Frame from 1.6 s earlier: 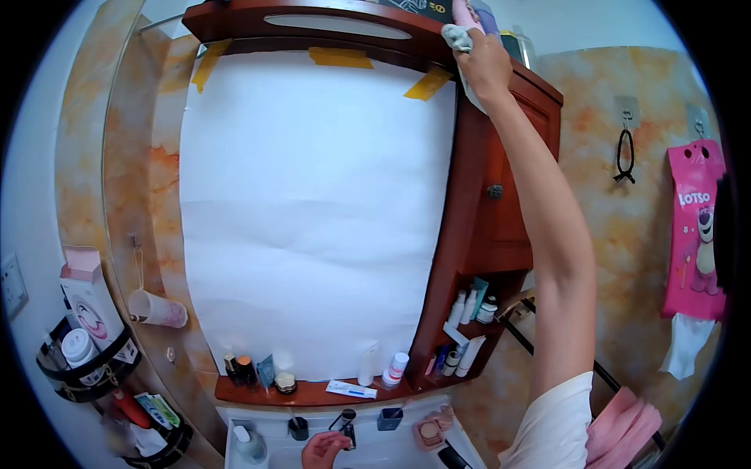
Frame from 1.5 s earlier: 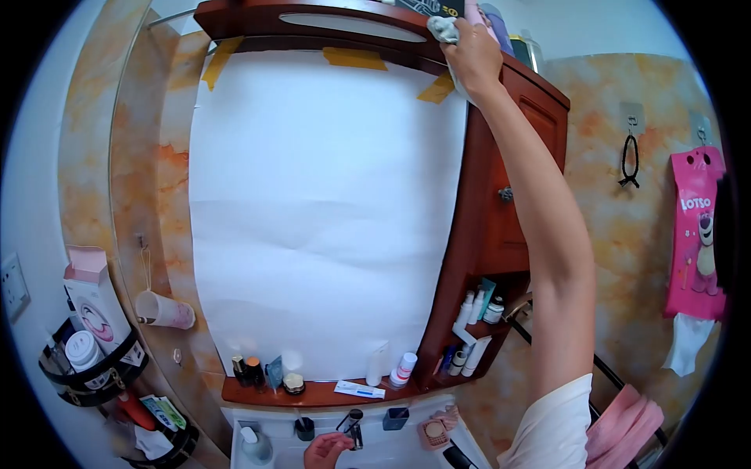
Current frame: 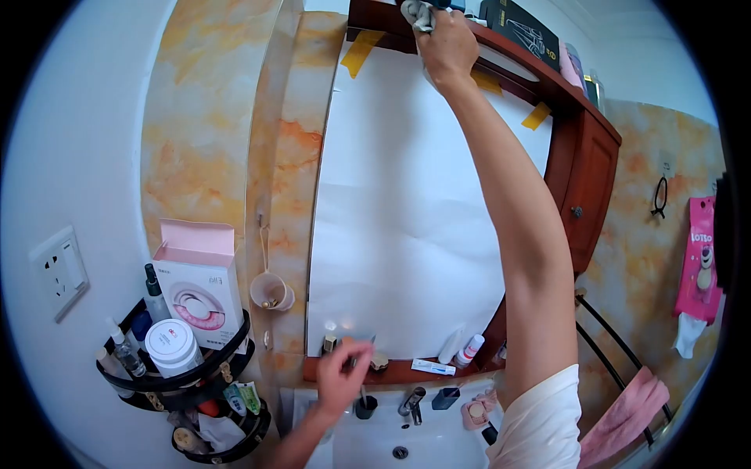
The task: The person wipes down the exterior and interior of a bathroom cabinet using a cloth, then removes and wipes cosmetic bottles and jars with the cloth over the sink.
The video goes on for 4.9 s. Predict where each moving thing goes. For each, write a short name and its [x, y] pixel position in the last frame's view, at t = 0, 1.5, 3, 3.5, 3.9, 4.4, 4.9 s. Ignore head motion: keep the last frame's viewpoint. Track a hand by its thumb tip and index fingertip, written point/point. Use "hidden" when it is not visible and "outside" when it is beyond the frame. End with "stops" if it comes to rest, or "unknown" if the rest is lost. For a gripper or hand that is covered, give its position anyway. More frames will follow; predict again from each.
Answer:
white cleaning cloth: [417, 15] [535, 64] [592, 172] [562, 258] [558, 235] [549, 250] [548, 253]
left hand: [367, 354]/[367, 347] [275, 61]/[282, 21] [508, 197]/[514, 196] [485, 376]/[486, 380] [476, 374]/[477, 369] [452, 384]/[453, 379] [446, 381]/[443, 376]
right hand: [418, 27]/[433, 18] [541, 75]/[544, 66] [589, 173]/[595, 159] [560, 265]/[569, 251] [559, 242]/[563, 226] [548, 261]/[554, 244] [550, 266]/[551, 249]

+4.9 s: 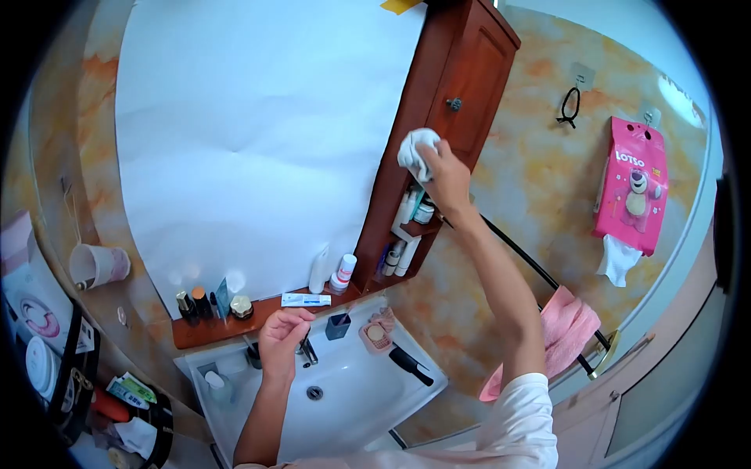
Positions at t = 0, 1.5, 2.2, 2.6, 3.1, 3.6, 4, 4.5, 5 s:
white cleaning cloth: [417, 152] [335, 328] [329, 341] [340, 335] [380, 321] [534, 210] [554, 146] [547, 146] [518, 163]
wooden cabinet door: [475, 89] [475, 89] [508, 117] [529, 131] stops
left hand: [306, 327]/[299, 323] [323, 326]/[321, 314] [319, 339]/[312, 326] [333, 333]/[326, 319] [365, 323]/[375, 316] [383, 348]/[389, 328] [388, 332]/[393, 321] [387, 330]/[394, 327] [385, 322]/[391, 319]
right hand: [421, 169]/[420, 147] [401, 228]/[406, 193] [521, 131]/[522, 129] [565, 164]/[562, 156] [389, 360]/[377, 324] [531, 226]/[526, 211] [557, 160]/[552, 143] [547, 160]/[543, 139] [512, 180]/[502, 168]

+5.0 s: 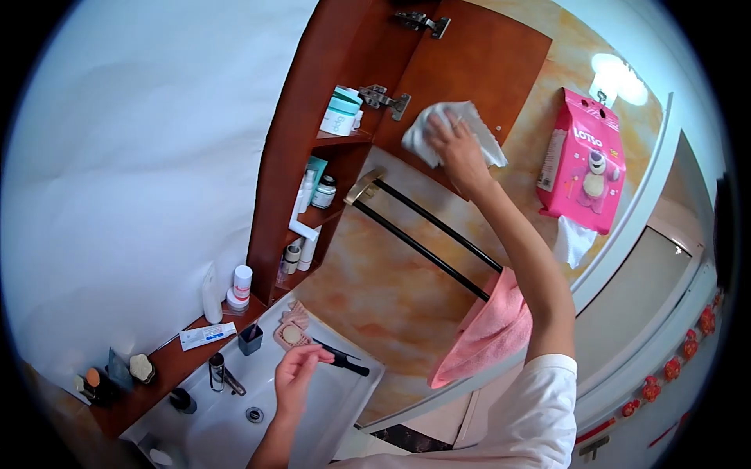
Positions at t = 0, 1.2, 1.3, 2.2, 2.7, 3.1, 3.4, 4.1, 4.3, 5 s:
white cleaning cloth: [451, 131] [395, 146] [389, 143] [473, 159] [470, 146] [518, 44] [495, 30] [428, 112] [430, 145] [378, 62]
left hand: [313, 356]/[319, 349] [334, 360]/[339, 356] [336, 356]/[340, 352] [337, 370]/[341, 368] [339, 373]/[343, 372] [337, 360]/[341, 358] [339, 349]/[343, 348] [343, 365]/[348, 363] [335, 366]/[339, 364] [324, 148]/[319, 97]
right hand: [442, 151]/[429, 137] [385, 160]/[379, 155] [380, 155]/[373, 150] [470, 174]/[459, 159] [466, 161]/[455, 148] [507, 49]/[508, 27] [478, 35]/[480, 14] [427, 135]/[415, 117] [427, 159]/[415, 151] [374, 49]/[372, 40]

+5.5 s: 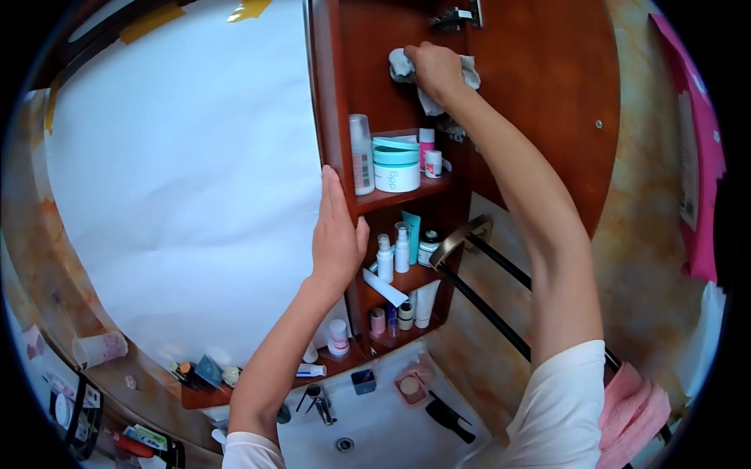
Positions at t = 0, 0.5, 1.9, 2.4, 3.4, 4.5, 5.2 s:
white cleaning cloth: [432, 80] [396, 89] [469, 261] [439, 372] [427, 391] [419, 413] [379, 418]
white jar with turquoise lid: [397, 166] [397, 166] [397, 166] [416, 167] [408, 266] [370, 399] [362, 426]
left hand: [355, 219]/[330, 168] [355, 219]/[329, 171] [410, 198]/[406, 127] [409, 195]/[415, 139] [387, 292]/[375, 232] [386, 414]/[359, 370] [384, 436]/[360, 393]
right hand: [414, 70]/[409, 60] [383, 90]/[368, 77] [503, 260]/[487, 236] [460, 365]/[445, 355] [441, 381]/[435, 370] [397, 427]/[412, 400] [381, 428]/[376, 410]

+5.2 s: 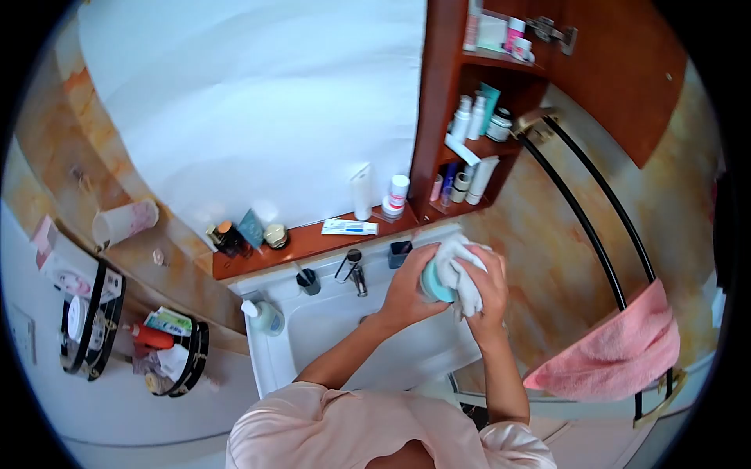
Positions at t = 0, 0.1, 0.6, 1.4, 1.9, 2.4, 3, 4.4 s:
white cleaning cloth: [459, 270] [451, 287] [445, 303] [458, 309] [469, 296] [477, 307] [469, 311] [399, 329]
white jar with turquoise lid: [437, 280] [397, 264] [309, 241] [306, 234] stops
tall frosted bottle: [473, 25] [473, 25] [473, 25] [473, 25] [473, 27] [473, 30] [546, 7] [223, 255]
left hand: [450, 297]/[436, 244] [411, 285]/[382, 239] [327, 246]/[290, 232] [318, 246]/[290, 235] [516, 29]/[544, 1] [486, 2]/outside [552, 5]/outside [238, 259]/[203, 240]
right hand: [457, 283]/[459, 259] [452, 298]/[451, 278] [443, 310]/[447, 295] [449, 315]/[457, 298] [461, 305]/[469, 286] [471, 314]/[478, 299] [465, 317]/[471, 301] [397, 334]/[395, 319]

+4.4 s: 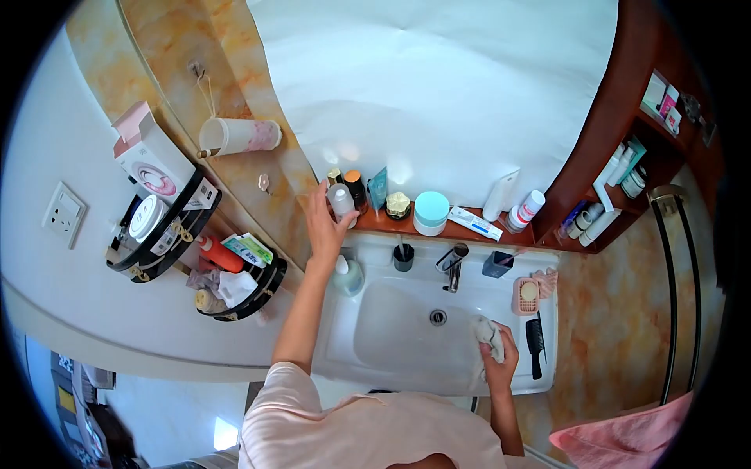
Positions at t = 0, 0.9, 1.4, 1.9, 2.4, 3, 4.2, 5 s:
white cleaning cloth: [487, 341] [548, 324] [567, 348] [569, 349] [574, 352] [570, 352] [517, 329] [458, 326]
small white bottle with pink label: [672, 118] [672, 118] [674, 118] [659, 95] [661, 95] [663, 95] [383, 319] [332, 323]
pink bottle with white cap: [669, 101] [669, 101] [669, 101] [669, 101] [673, 103] [675, 106] [390, 310] [343, 306]
left hand: [355, 214]/[326, 182] [595, 208]/[617, 171] [688, 132]/[678, 98] [670, 115]/[663, 90] [675, 113]/[665, 89] [678, 120]/[668, 93] [399, 315]/[389, 305] [342, 318]/[330, 313]
right hand: [483, 345]/[488, 330] [538, 330]/[551, 314] [556, 351]/[568, 337] [562, 353]/[574, 341] [566, 355]/[578, 343] [564, 357]/[576, 344] [520, 325]/[526, 311] [454, 325]/[464, 307]

